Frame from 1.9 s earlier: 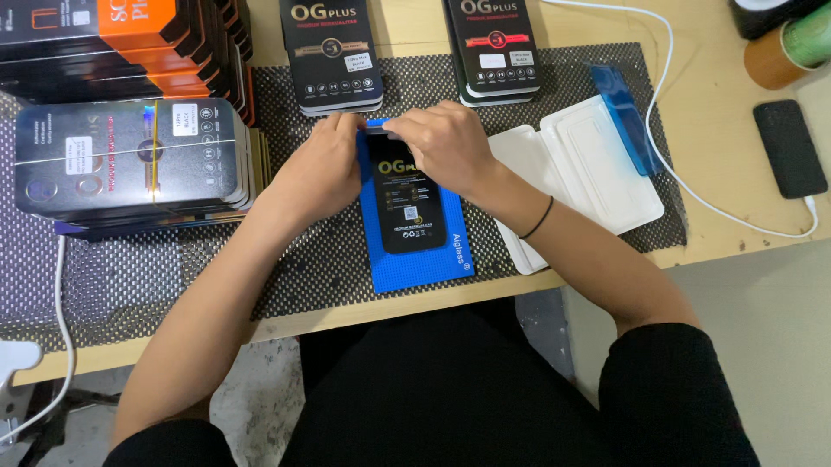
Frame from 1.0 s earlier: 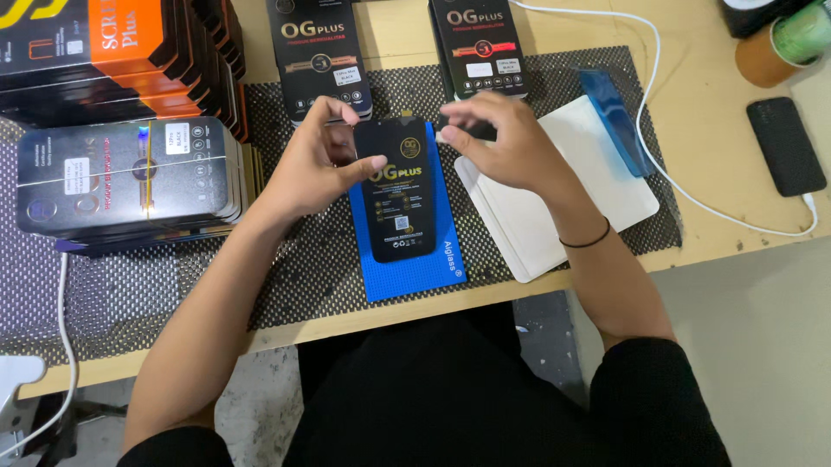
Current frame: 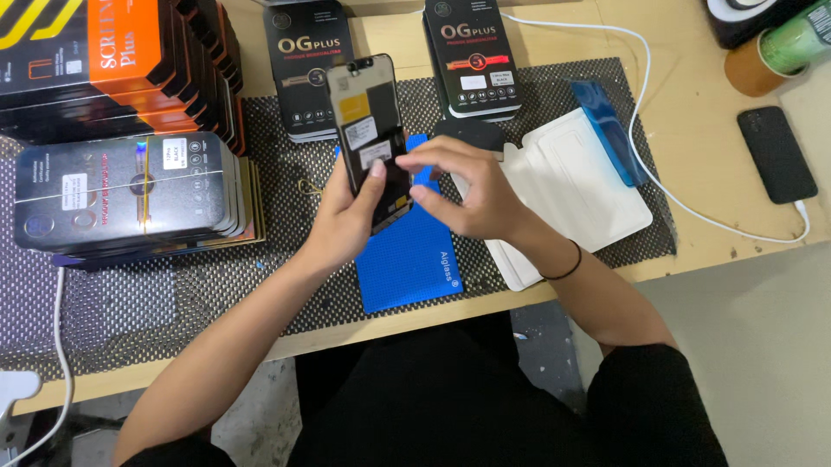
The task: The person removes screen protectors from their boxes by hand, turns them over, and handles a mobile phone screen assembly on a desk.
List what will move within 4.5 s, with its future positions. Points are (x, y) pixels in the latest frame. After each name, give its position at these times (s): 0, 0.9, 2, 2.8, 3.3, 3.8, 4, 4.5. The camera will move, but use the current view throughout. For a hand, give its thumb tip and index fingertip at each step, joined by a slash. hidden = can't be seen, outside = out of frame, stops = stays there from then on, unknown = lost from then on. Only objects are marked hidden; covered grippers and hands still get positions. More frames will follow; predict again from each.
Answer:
phone screen assembly with OG Plus protector: (373, 143) (377, 171) (368, 174) (385, 182) (384, 183) (383, 182) stops
left hand: (379, 162)/(387, 132) (408, 181)/(385, 161) (405, 170)/(372, 163) (401, 187)/(380, 146) stops
right hand: (411, 190)/(399, 163) (418, 168)/(415, 170) (420, 161)/(412, 179) (417, 173)/(416, 174) (417, 173)/(418, 176) (416, 172)/(415, 176) stops

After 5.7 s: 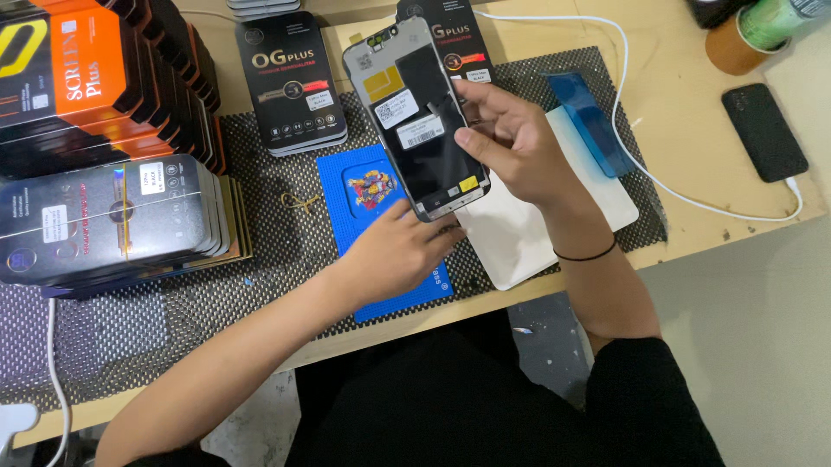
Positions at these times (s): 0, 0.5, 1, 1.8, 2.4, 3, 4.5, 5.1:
phone screen assembly with OG Plus protector: (417, 119) (424, 115) (417, 123) (384, 169) (394, 206) (428, 207) (415, 224) (414, 225)
black OG Plus box with white inner tray: (541, 198) (526, 207) (413, 230) (372, 238) stops
left hand: (444, 247)/(462, 231) (457, 219)/(470, 233) (338, 269)/(351, 267) (362, 192)/(356, 162) (398, 210)/(423, 195) (376, 187)/(381, 168) (411, 256)/(390, 191) (409, 255)/(387, 191)
right hand: (458, 134)/(448, 87) (469, 131)/(460, 81) (458, 137)/(449, 89) (414, 191)/(403, 142) (410, 169)/(396, 134) (436, 173)/(434, 131) (418, 201)/(418, 149) (436, 183)/(435, 160)

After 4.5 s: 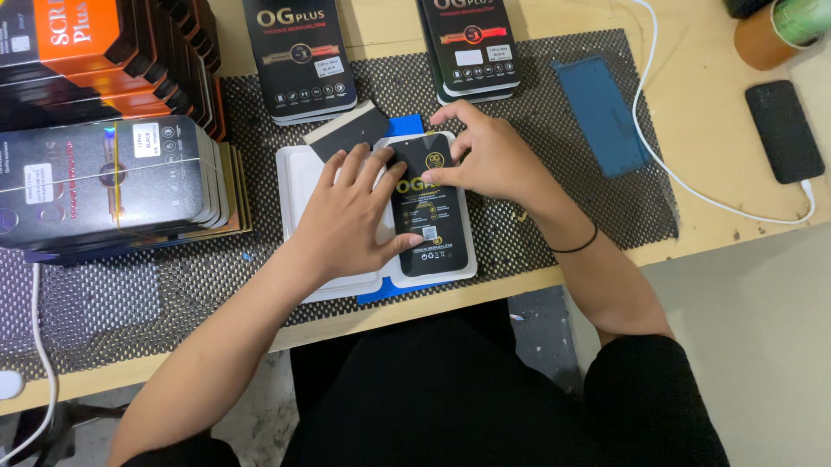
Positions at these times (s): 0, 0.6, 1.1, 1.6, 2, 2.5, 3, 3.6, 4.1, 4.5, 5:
phone screen assembly with OG Plus protector: (427, 205) (426, 206) (424, 206) (424, 207) (463, 208) stops
black OG Plus box with white inner tray: (377, 217) (376, 217) (374, 217) (374, 218) (375, 217) (375, 217) (375, 217) (375, 218) (414, 228) stops
translucent blue film: (602, 115) (602, 115) (602, 115) (602, 115) (602, 115) (574, 81) (567, 111) (454, 190) (391, 239) (383, 238) (372, 235)
left hand: (420, 239)/(400, 169) (417, 238)/(397, 169) (415, 238)/(396, 170) (415, 238)/(396, 170) (416, 239)/(397, 170) (410, 214)/(395, 158) (348, 167)/(348, 130) (335, 175)/(310, 132) (339, 170)/(335, 157) (308, 141)/(314, 142) (334, 182)/(322, 157)
right hand: (430, 182)/(433, 125) (450, 163)/(450, 138) (445, 165)/(444, 144) (458, 228)/(459, 180) (457, 228)/(458, 178) (557, 89)/(584, 82) (569, 89)/(573, 109) (453, 135)/(441, 139) (412, 185)/(403, 174) (395, 190)/(387, 154) (381, 202)/(382, 193)

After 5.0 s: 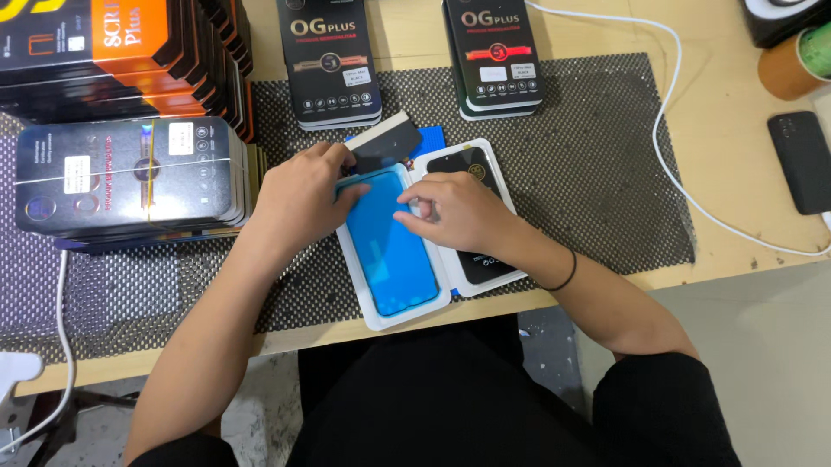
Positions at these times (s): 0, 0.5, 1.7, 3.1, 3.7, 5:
black OG Plus box with white inner tray: (430, 233) (431, 236) (476, 219) (442, 188) (413, 167) (374, 86)
black squeegee card with pale edge: (383, 141) (380, 149) (436, 88) stops
left hand: (356, 188)/(346, 164) (359, 182)/(330, 168) (404, 186)/(425, 168) (400, 167)/(393, 151) (380, 145)/(384, 141) (373, 163)/(339, 123)
right hand: (401, 211)/(402, 202) (414, 165)/(410, 165) (508, 102)/(485, 118) (463, 148)/(454, 123) (448, 159)/(433, 154) (412, 131)/(405, 120)

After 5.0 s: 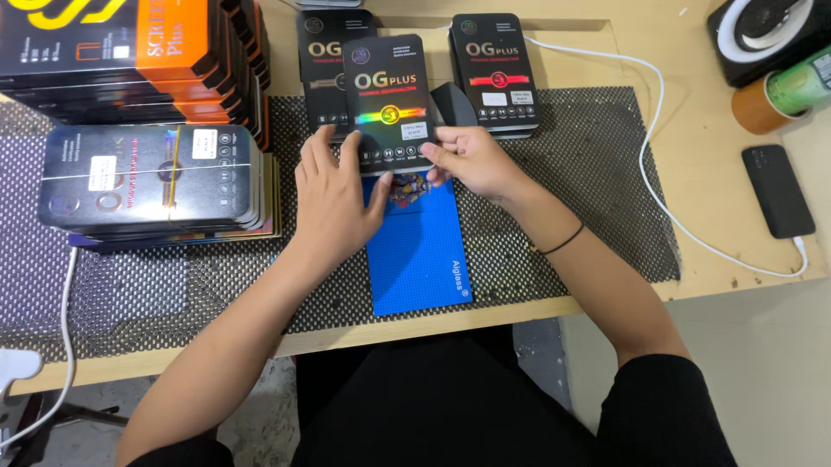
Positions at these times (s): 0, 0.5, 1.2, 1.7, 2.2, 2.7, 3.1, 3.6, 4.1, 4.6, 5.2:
black OG Plus box with white inner tray: (390, 105) (345, 71) stops
black OG Plus box with two white labels: (495, 70) (495, 70) (495, 70) (495, 70) (495, 70) (500, 69) (500, 67) (499, 69) (499, 86) (416, 178) (423, 223)
left hand: (386, 175)/(355, 138) (360, 149)/(315, 107) (340, 131)/(306, 95) (340, 133)/(306, 95) (396, 172)/(384, 156) (420, 198)/(412, 178) (420, 198)/(412, 178) (419, 199)/(410, 179) (413, 187)/(408, 163) (372, 157)/(354, 112) (390, 186)/(375, 161)
right hand: (422, 148)/(415, 139) (384, 116)/(396, 97) (374, 103)/(409, 136) (376, 100)/(408, 141) (511, 94)/(527, 89) (498, 127)/(504, 129) (473, 141)/(470, 124) (527, 96)/(528, 90) (529, 120)/(537, 100) (458, 213)/(437, 158) (453, 199)/(458, 171)

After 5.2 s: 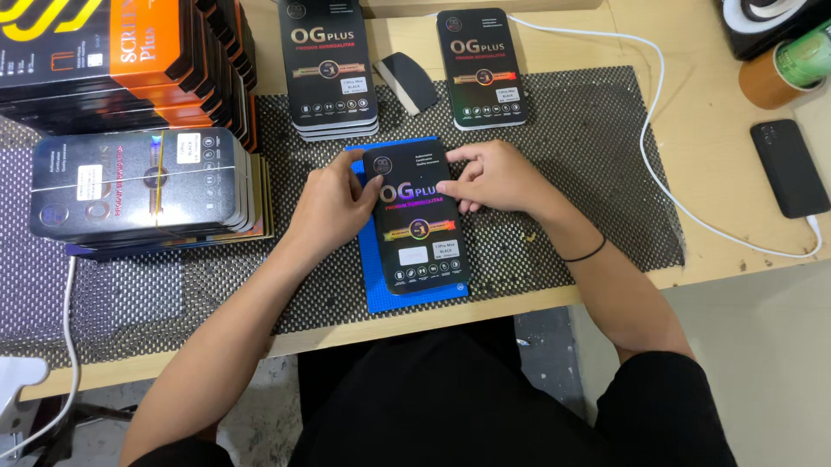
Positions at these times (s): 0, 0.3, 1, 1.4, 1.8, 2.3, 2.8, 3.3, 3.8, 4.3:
left hand: (378, 181)/(364, 156) (435, 226)/(439, 183) (456, 257)/(468, 236) (456, 257)/(464, 238) stops
right hand: (443, 191)/(449, 162) (465, 180)/(452, 163) (461, 193)/(449, 162) stops

